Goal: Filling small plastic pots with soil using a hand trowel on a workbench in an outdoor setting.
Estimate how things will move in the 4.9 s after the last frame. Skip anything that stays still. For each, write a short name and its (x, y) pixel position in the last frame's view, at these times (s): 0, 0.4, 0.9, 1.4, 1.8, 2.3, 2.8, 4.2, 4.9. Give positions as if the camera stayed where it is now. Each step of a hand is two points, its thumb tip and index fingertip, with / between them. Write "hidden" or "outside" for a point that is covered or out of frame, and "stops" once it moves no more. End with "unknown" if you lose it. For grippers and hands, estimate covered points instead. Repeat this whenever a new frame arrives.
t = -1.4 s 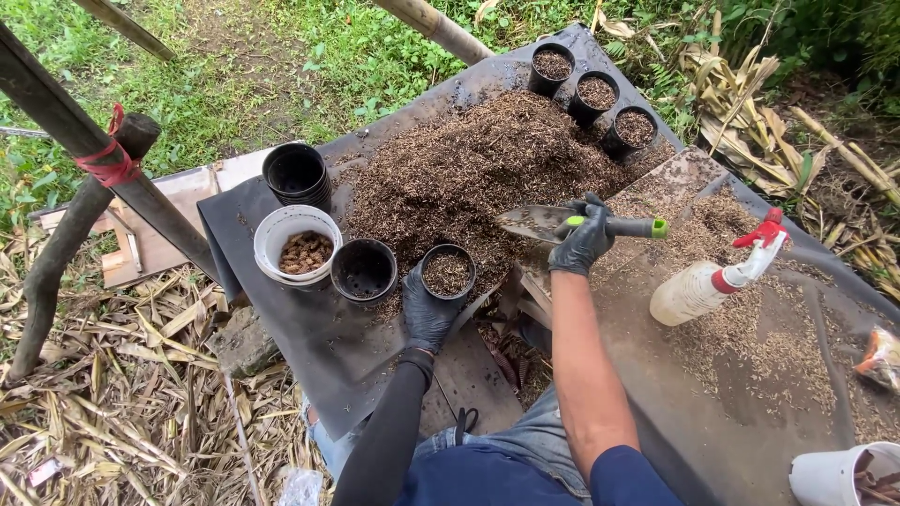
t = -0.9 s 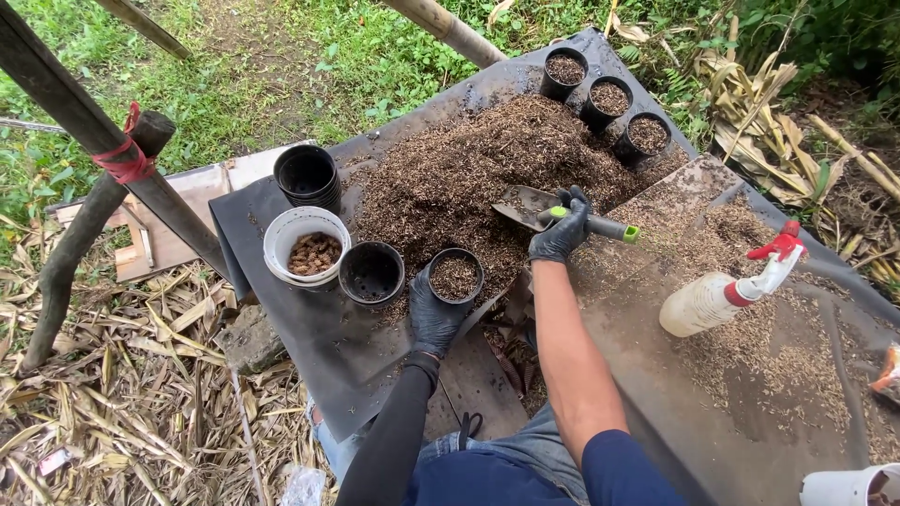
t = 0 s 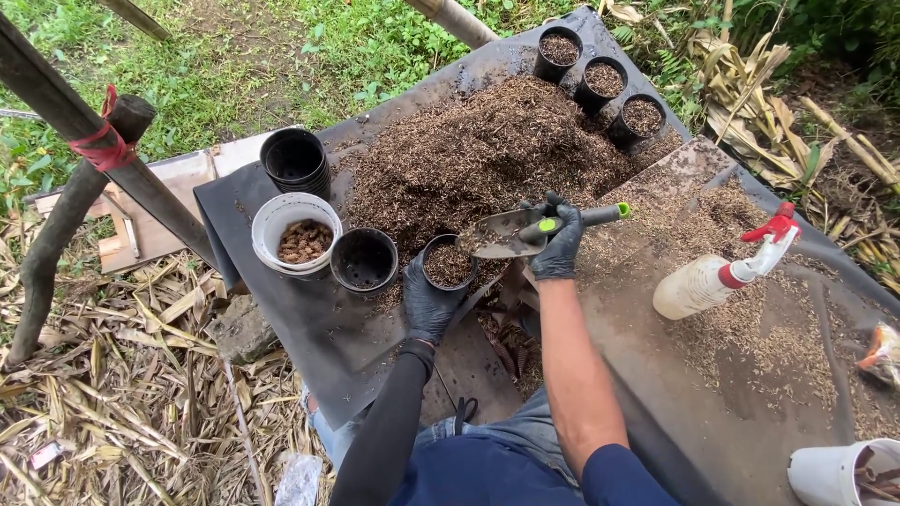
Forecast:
hand trowel with gray and green handle: (540, 229) (527, 230) (536, 224) (529, 225) (581, 218) (550, 205) (575, 211) (538, 221) (548, 201)
right hand: (556, 207)/(546, 193) (539, 206)/(528, 190) (553, 200)/(547, 174) (543, 200)/(531, 182) (613, 199)/(610, 186) (578, 192)/(574, 173) (604, 198)/(604, 177) (563, 196)/(542, 195) (575, 176)/(553, 175)

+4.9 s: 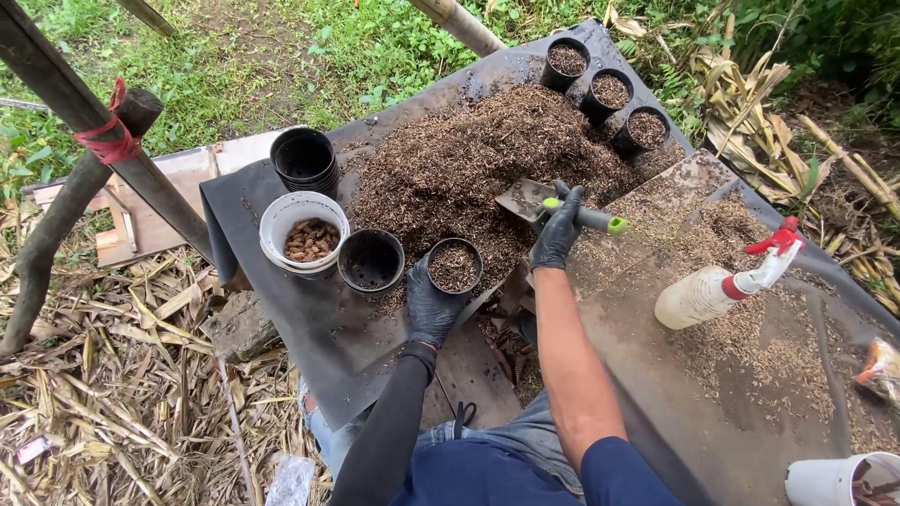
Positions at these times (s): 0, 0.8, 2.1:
hand trowel with gray and green handle: (554, 207) (575, 231) (535, 246)
right hand: (582, 183)/(559, 181) (618, 205)/(585, 206) (568, 220)/(539, 220)

